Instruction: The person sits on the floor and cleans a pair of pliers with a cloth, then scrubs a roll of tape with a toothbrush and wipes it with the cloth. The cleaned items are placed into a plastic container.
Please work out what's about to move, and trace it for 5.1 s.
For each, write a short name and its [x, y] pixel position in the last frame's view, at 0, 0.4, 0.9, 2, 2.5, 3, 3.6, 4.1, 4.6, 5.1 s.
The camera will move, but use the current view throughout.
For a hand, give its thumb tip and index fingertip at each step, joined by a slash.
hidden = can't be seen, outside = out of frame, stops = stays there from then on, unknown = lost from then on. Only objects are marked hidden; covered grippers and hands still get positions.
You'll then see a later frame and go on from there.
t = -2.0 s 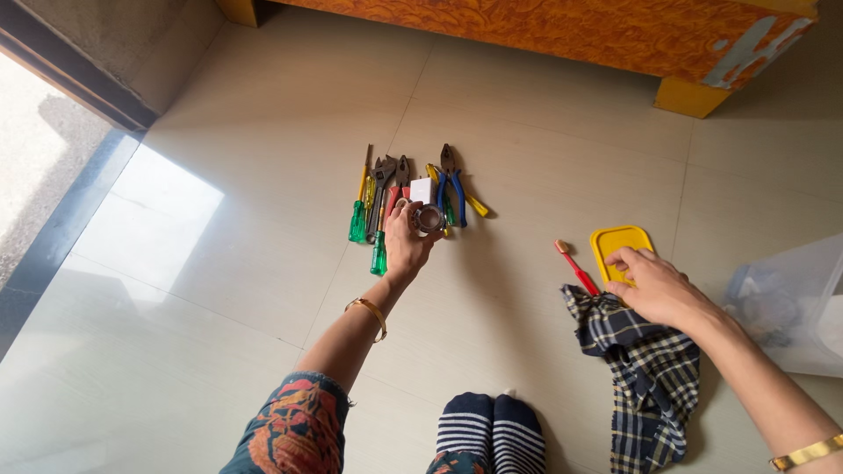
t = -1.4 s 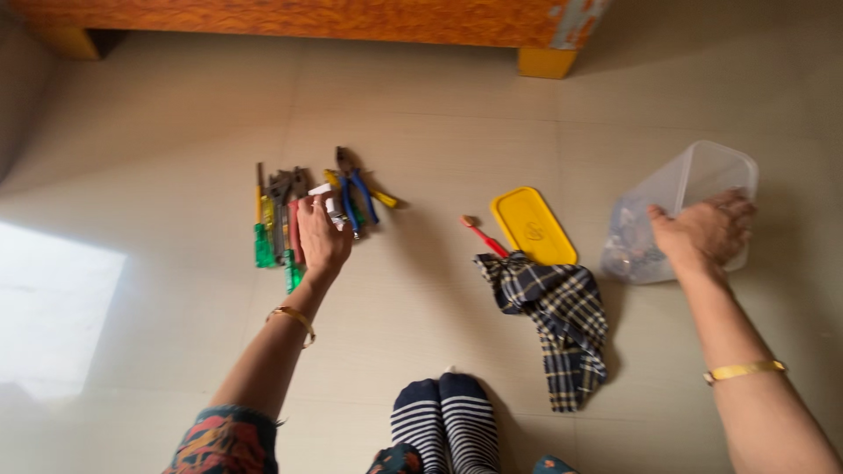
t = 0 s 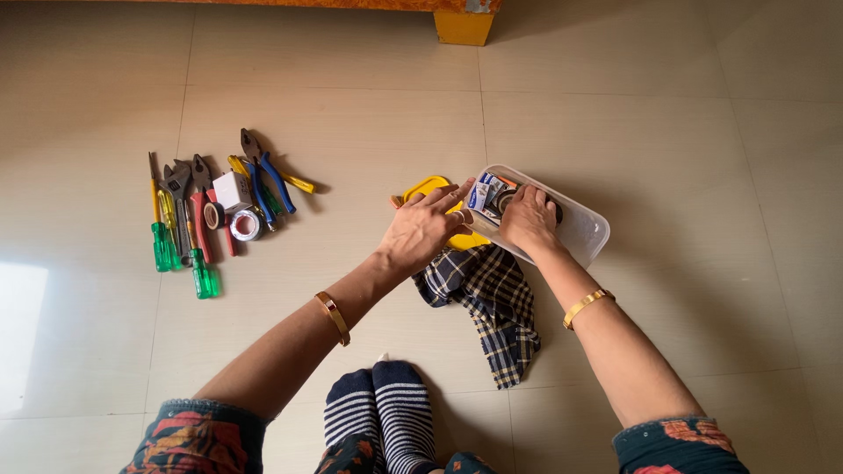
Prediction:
clear plastic container: [537, 219] [540, 217] [542, 222] [536, 222] [540, 215] [551, 176] stops
small blue and white box: [482, 195] [482, 195] [483, 196] [483, 205] [501, 193] [512, 181] [425, 206] [408, 210] [355, 209] [366, 202]
left hand: [470, 236]/[470, 218] [472, 233]/[468, 219] [472, 239]/[464, 225] [467, 240]/[462, 223] [471, 231]/[469, 217] [487, 206]/[470, 162] [426, 206]/[422, 182] [383, 185]/[394, 187] [338, 174]/[350, 182] [372, 207]/[369, 183]
right hand: [515, 214]/[528, 183] [518, 221]/[517, 182] [493, 210]/[488, 178] [498, 226]/[500, 212] [518, 208]/[518, 190] [536, 197]/[544, 174] [460, 217]/[443, 203] [426, 227]/[436, 208] [396, 218]/[398, 221] [407, 194]/[383, 201]

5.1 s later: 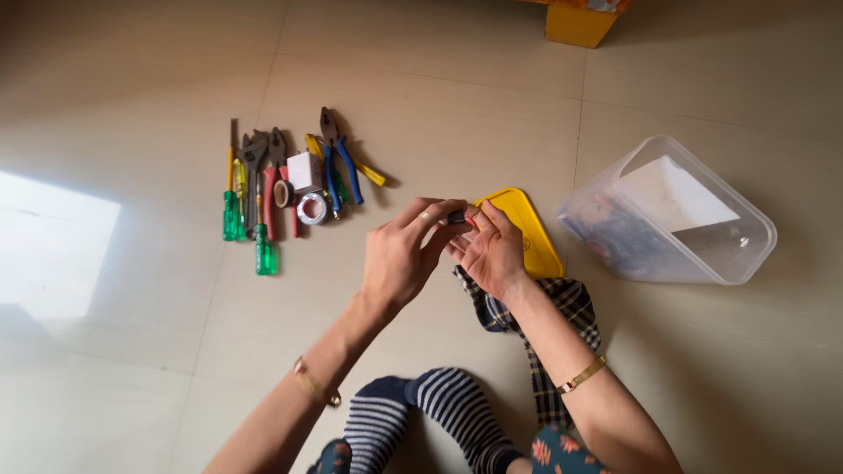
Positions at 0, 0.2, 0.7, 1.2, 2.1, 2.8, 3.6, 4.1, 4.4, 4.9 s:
small blue and white box: [453, 217] [448, 218] [430, 269] hidden hidden hidden [386, 283] stops
spark plug: hidden [463, 245] [464, 237] [427, 228] [408, 225] [424, 209] [426, 214] [423, 212] [418, 210] [410, 209]
red toothbrush: [477, 252] [477, 252] [477, 252] [477, 252] [471, 236] [439, 229] [453, 225] [441, 224] [438, 221] [430, 221]
dark plaid cloth: [551, 323] [551, 323] [551, 323] [557, 351] [531, 359] stops
left hand: [458, 224]/[461, 200] [442, 208]/[435, 193] [450, 236]/[452, 248] [424, 228]/[417, 224] [406, 206]/[420, 208] [412, 217]/[432, 203] [415, 215]/[436, 201] [402, 208]/[427, 202] [396, 204]/[422, 203] [397, 206]/[414, 200]
right hand: [487, 206]/[460, 209] [472, 216]/[459, 208] [471, 223]/[453, 213] [527, 283]/[510, 275] [474, 266]/[486, 251] [454, 236]/[455, 256] [459, 232]/[462, 247] [449, 231]/[454, 251] [443, 227]/[450, 245] [434, 228]/[442, 242]

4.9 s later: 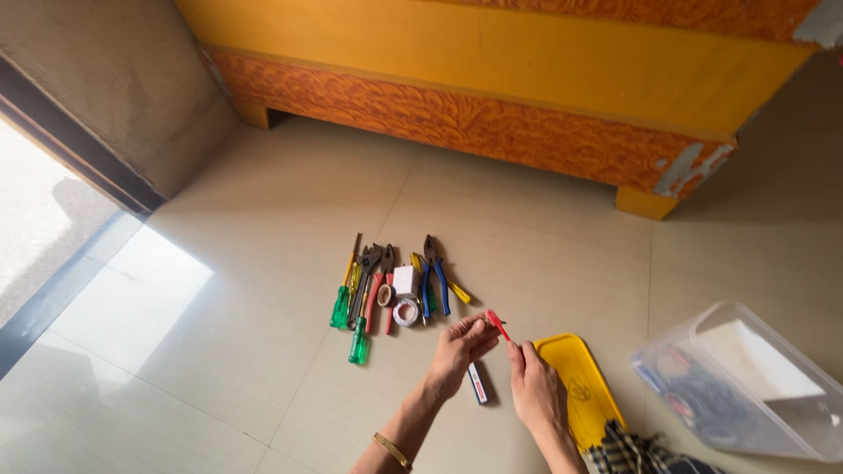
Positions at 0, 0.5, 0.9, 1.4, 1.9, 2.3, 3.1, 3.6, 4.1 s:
spark plug: [490, 324] [491, 316] [489, 313] [493, 312] [502, 314] [529, 299] [516, 302] [521, 313] [516, 332]
red toothbrush: [507, 337] [508, 331] [513, 334] [517, 327] [529, 328] [546, 321] [544, 316] [522, 330] [529, 336]
left hand: [480, 320]/[493, 316] [483, 311]/[486, 310] [482, 315]/[484, 307] [486, 320]/[487, 312] [498, 319]/[499, 311] [521, 302]/[523, 293] [507, 308]/[508, 297] [508, 319]/[511, 307] [506, 322]/[525, 313]
right hand: [512, 344]/[517, 359] [519, 339]/[521, 359] [516, 344]/[518, 362] [516, 342]/[522, 357] [528, 340]/[533, 356] [546, 330]/[550, 350] [539, 328]/[542, 348] [532, 337]/[535, 358] [534, 345]/[537, 368]

